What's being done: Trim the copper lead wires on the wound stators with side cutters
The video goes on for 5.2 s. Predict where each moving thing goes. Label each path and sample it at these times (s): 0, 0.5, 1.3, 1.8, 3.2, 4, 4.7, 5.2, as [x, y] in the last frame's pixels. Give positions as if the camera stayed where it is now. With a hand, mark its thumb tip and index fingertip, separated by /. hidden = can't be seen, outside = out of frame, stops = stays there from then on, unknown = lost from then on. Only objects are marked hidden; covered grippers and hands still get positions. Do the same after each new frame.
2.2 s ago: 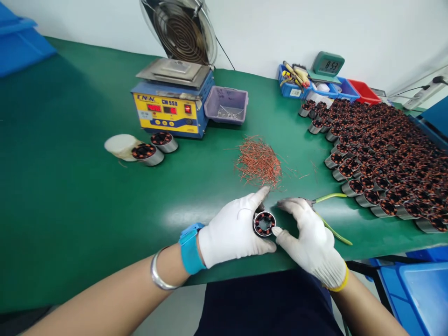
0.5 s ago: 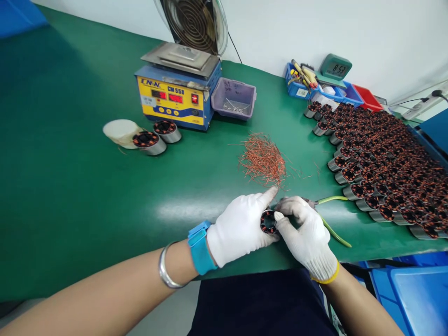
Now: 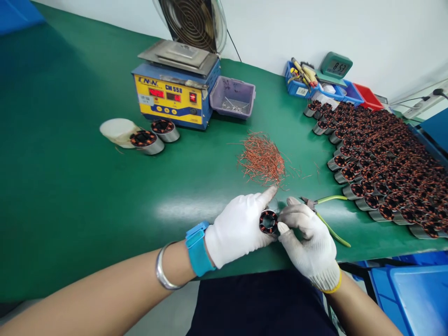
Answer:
left hand: [279, 228]/[275, 189] [269, 228]/[275, 189] [266, 234]/[279, 192] [266, 215]/[264, 219] [268, 225]/[276, 219] [267, 229]/[276, 227] [272, 229]/[277, 229] [266, 235]/[275, 229]
right hand: [282, 226]/[279, 230] [289, 219]/[286, 223] [290, 226]/[290, 231] [278, 230]/[278, 225] [293, 231]/[291, 237] [292, 231]/[298, 245] [286, 245]/[281, 229] [278, 237]/[282, 243]

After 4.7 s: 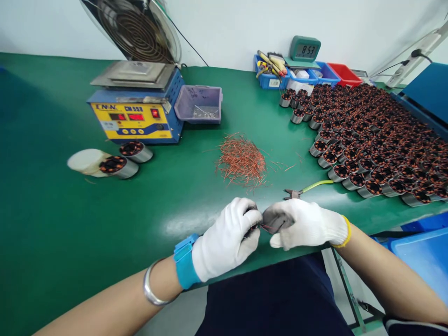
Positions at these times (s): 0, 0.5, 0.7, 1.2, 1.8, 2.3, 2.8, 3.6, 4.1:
copper-wound steel stator: [252, 229] [251, 228] [252, 229] [253, 230] [255, 229] [253, 226] [253, 231] [250, 231] [259, 240]
left hand: [254, 227]/[260, 226] [250, 233]/[258, 226] [250, 231]/[258, 226] [255, 229]/[260, 228] [254, 228]/[260, 228] [256, 227]/[260, 228] [257, 229]/[260, 229] [241, 219]/[249, 192] [241, 270]/[253, 262]
right hand: [268, 240]/[266, 225] [262, 233]/[268, 238] [268, 241]/[269, 244] [267, 245]/[269, 236] [279, 219]/[284, 227] [276, 247]/[271, 210] [262, 232]/[270, 242] [264, 240]/[271, 247] [270, 242]/[274, 256]

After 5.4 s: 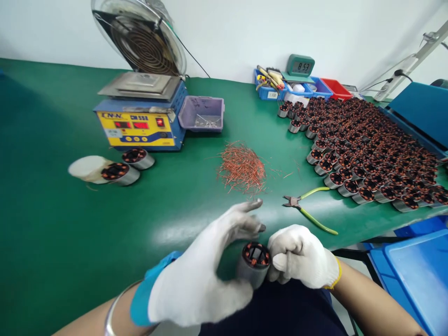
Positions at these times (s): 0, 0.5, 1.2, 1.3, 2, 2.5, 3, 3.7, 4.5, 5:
copper-wound steel stator: [254, 262] [250, 241] [242, 225] [240, 224] [233, 230] [233, 229] [234, 228] [245, 221] [248, 229] [253, 246]
green-handled side cutters: [303, 204] [303, 204] [303, 204] [295, 206] [293, 203] [269, 213] [268, 212] [294, 203] stops
left hand: [247, 274]/[255, 265] [251, 243]/[257, 226] [251, 237]/[246, 205] [249, 231]/[247, 197] [244, 213]/[242, 191] [242, 211]/[243, 189] [241, 212]/[239, 186] [246, 237]/[243, 193] [248, 232]/[252, 190] [250, 250]/[260, 202]
right hand: [270, 261]/[280, 276] [276, 267]/[271, 247] [313, 229]/[313, 214] [303, 237]/[305, 210] [307, 210]/[299, 194] [285, 227]/[274, 203] [281, 222]/[272, 208] [272, 226]/[271, 196] [263, 209]/[269, 221] [284, 190]/[288, 206]

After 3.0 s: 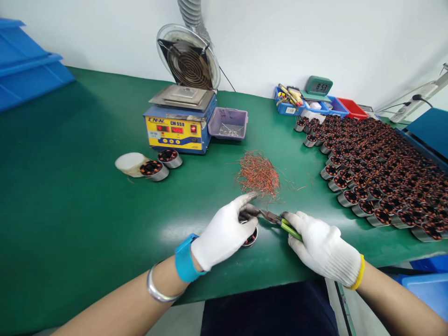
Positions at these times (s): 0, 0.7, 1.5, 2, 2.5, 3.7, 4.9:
copper-wound steel stator: [249, 234] [259, 229] [266, 237] [268, 255] [266, 245] [263, 259] [264, 247]
green-handled side cutters: [283, 223] [311, 217] stops
left hand: [258, 219]/[255, 194] [259, 245]/[259, 201] [263, 240]/[275, 199] [261, 259]/[278, 212] [269, 230]/[261, 232] [243, 205]/[242, 208] [269, 234]/[264, 207]
right hand: [294, 235]/[285, 219] [286, 237]/[286, 207] [281, 219]/[284, 232] [302, 203]/[304, 219] [262, 251]/[262, 228] [263, 270]/[259, 249] [328, 248]/[321, 218]

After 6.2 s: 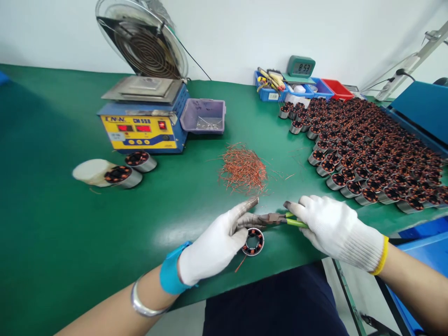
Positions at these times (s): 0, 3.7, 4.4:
green-handled side cutters: [283, 219] [303, 203] [303, 203]
copper-wound steel stator: [123, 176] [105, 172] [257, 237]
left hand: [256, 228]/[258, 199] [145, 185]/[116, 168] [247, 244]/[253, 243]

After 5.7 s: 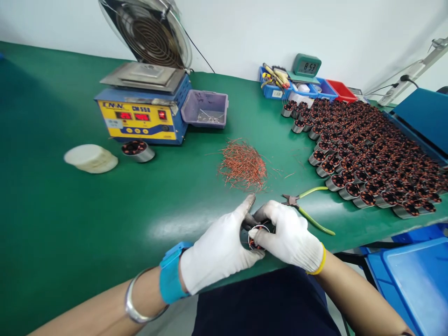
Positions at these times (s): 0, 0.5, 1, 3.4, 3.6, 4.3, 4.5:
copper-wound steel stator: [255, 237] [253, 238] [255, 243] [264, 244] [257, 262] [256, 242] [247, 235]
left hand: [257, 247]/[255, 195] [256, 250]/[259, 205] [253, 246]/[265, 237] unknown
right hand: [260, 226]/[262, 223] [277, 243]/[277, 218] [277, 243]/[276, 248] [274, 256]/[281, 260] [271, 263]/[282, 268] [293, 228]/[289, 234] [315, 228]/[314, 219]

